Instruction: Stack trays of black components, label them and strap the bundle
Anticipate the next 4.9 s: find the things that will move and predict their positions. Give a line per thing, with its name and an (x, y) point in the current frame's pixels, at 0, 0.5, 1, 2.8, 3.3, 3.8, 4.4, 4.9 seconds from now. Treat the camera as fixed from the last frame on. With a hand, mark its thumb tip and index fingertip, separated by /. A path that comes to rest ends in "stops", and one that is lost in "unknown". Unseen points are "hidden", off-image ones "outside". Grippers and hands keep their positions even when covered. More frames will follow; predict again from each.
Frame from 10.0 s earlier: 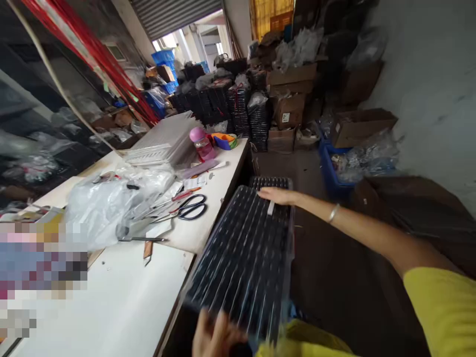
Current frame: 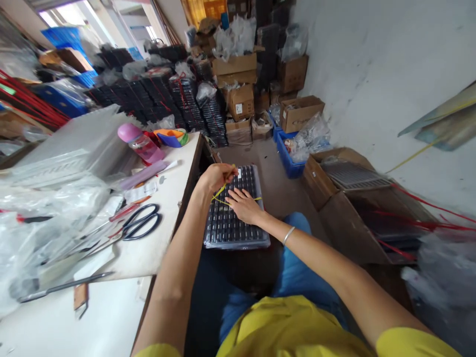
yellow plastic strap: (220, 198) (221, 198) (223, 201) (237, 202) (233, 194) (233, 198) stops
right hand: (232, 205)/(226, 198) (231, 204)/(227, 198) (230, 203)/(225, 196) (307, 114)/(308, 143) (145, 126)/(167, 156) (224, 182)/(224, 177) (228, 164)/(229, 165) (233, 181)/(235, 184)

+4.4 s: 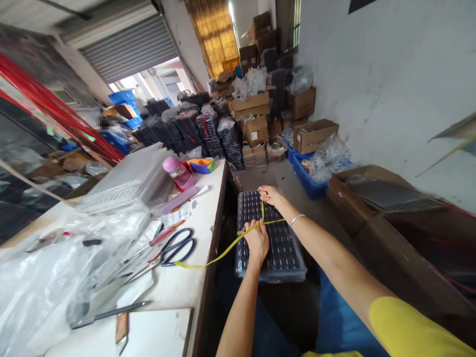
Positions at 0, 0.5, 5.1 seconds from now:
yellow plastic strap: (262, 220) (264, 222) (273, 211)
left hand: (261, 221)/(263, 227) (261, 223)/(266, 237) (286, 225)/(289, 222)
right hand: (255, 187)/(254, 188) (262, 204)/(263, 206) unknown

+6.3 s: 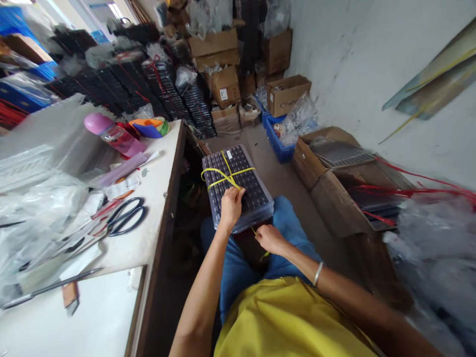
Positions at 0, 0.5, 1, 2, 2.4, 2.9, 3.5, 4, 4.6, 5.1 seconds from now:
yellow plastic strap: (231, 178) (230, 180) (232, 178) (237, 172) (230, 171) (231, 180) (231, 185) (231, 183) (232, 182) (236, 189)
left hand: (243, 189)/(247, 194) (241, 199)/(246, 195) (237, 179)/(235, 175) (238, 173)/(234, 171) (226, 144)/(226, 155) (252, 208)/(254, 216) (251, 206)/(249, 222) (251, 208)/(253, 217) (244, 215)/(252, 217) (235, 198)/(240, 202)
right hand: (253, 236)/(254, 237) (246, 215)/(243, 226) (251, 225)/(248, 240) (276, 256)/(265, 254) (261, 280)/(243, 278) (251, 225)/(236, 226) (267, 195)/(261, 197) (254, 220)/(249, 223) (249, 219)/(248, 220) (255, 233)/(255, 241)

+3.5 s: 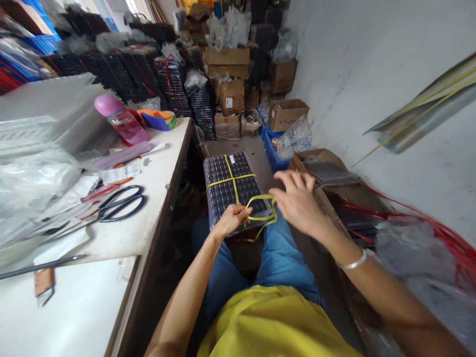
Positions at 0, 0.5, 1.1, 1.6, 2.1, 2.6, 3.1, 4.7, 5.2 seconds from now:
left hand: (253, 207)/(248, 223) (251, 210)/(251, 219) (246, 215)/(252, 218) (236, 199)/(240, 203) (243, 198)/(246, 201) (238, 196)/(244, 200) (243, 207)/(244, 212) (238, 212)/(237, 219) (230, 212)/(230, 210)
right hand: (272, 197)/(265, 199) (252, 221)/(247, 225) (248, 220)/(247, 221) (251, 236)/(249, 243) (252, 225)/(242, 221) (246, 221)/(243, 228) (245, 220)/(240, 227) (247, 216)/(248, 215) (254, 223)/(254, 218)

